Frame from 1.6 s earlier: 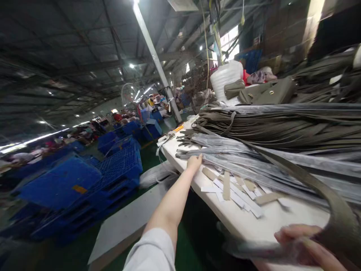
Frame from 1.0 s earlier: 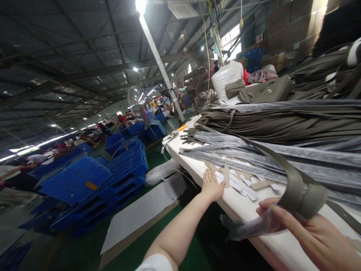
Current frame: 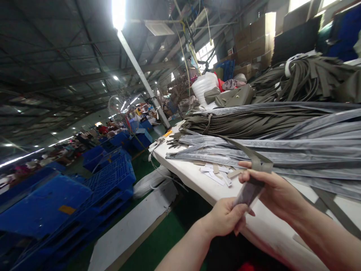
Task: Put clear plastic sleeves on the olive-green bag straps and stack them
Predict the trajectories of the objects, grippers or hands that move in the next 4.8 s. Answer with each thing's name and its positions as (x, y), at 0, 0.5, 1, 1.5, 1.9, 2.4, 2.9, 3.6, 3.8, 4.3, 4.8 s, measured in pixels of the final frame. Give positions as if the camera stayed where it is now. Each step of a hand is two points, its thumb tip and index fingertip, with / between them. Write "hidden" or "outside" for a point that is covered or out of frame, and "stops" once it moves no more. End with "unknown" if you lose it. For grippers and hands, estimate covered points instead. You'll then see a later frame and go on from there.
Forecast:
olive-green bag strap: (257, 163) (258, 182) (291, 183) (293, 153) (277, 173) (264, 174) (302, 157) (322, 152) (299, 131) (262, 140) (286, 140)
clear plastic sleeve: (244, 199) (245, 214) (251, 231) (232, 234) (245, 213) (246, 212) (256, 210) (241, 230) (230, 221) (233, 216) (236, 212)
left hand: (245, 205)/(254, 217) (242, 202)/(253, 228) (245, 223)/(256, 248) (247, 196)/(260, 217) (243, 201)/(257, 221) (245, 199)/(258, 218) (257, 193)/(268, 214) (264, 177)/(283, 195) (255, 160)/(272, 176) (238, 142)/(270, 162) (259, 144)/(275, 167)
right hand: (248, 170)/(240, 165) (238, 183)/(229, 196) (301, 142)/(299, 150) (258, 167)/(244, 176) (265, 159)/(255, 172) (245, 175)/(234, 183) (274, 158)/(252, 170) (295, 145)/(265, 170) (277, 122)/(244, 152) (243, 120)/(225, 146) (282, 100)/(250, 132)

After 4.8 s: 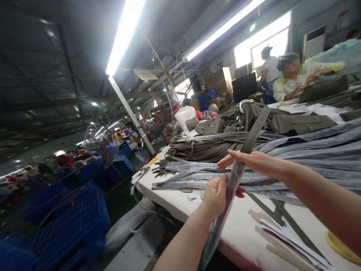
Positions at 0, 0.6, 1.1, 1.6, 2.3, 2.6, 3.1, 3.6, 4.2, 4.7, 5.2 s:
olive-green bag strap: (237, 172) (241, 139) (247, 174) (211, 203) (238, 209) (248, 198) (252, 176) (249, 172) (249, 170) (246, 170) (242, 179)
clear plastic sleeve: (217, 230) (218, 211) (241, 182) (199, 215) (210, 254) (222, 244) (232, 213) (233, 212) (230, 211) (231, 206) (229, 209)
left hand: (225, 175)/(238, 189) (231, 130)/(245, 144) (206, 261)/(204, 253) (157, 256)/(154, 250) (234, 203)/(243, 217) (242, 195)/(251, 213) (247, 167)/(257, 187) (244, 163)/(256, 175) (248, 155)/(255, 166) (255, 133)/(261, 146) (254, 138)/(258, 153)
right hand: (227, 152)/(218, 167) (222, 127)/(211, 141) unknown

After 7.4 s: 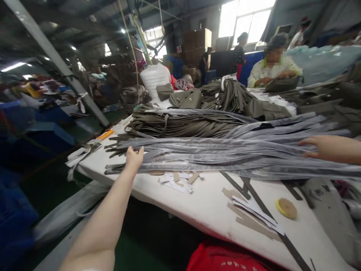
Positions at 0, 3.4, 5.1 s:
left hand: (144, 148)/(135, 145) (216, 186)/(216, 178) unknown
right hand: (301, 128)/(303, 142) outside unknown

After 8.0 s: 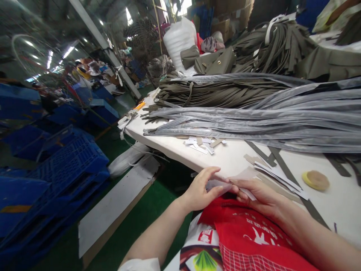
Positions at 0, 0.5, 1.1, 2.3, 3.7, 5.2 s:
clear plastic sleeve: (223, 185) (244, 176) (251, 180) (258, 175) (243, 177) (220, 153)
left hand: (223, 191)/(222, 172) (242, 186)/(249, 184) (249, 183)/(248, 179) (262, 188)/(261, 191) (252, 183)/(245, 184) (222, 151)/(222, 160)
right hand: (229, 181)/(230, 183) (237, 177)/(237, 185) (255, 175)/(249, 166) (261, 184)/(263, 187) (262, 175)/(261, 169) (246, 124)/(244, 126)

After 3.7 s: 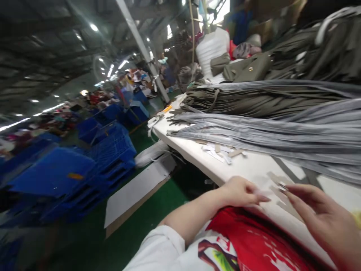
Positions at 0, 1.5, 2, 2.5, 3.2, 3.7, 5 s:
clear plastic sleeve: (262, 196) (239, 164) (239, 166) (239, 168) (260, 176) (236, 162) (218, 249)
olive-green bag strap: hidden hidden hidden (289, 113) (336, 115) outside (247, 186)
left hand: (273, 204)/(264, 204) (242, 162)/(240, 173) unknown
right hand: (288, 199)/(287, 192) (276, 137)/(273, 139) (271, 109)/(274, 106) (287, 117)/(288, 117) (340, 130)/outside outside (241, 219)/(241, 209)

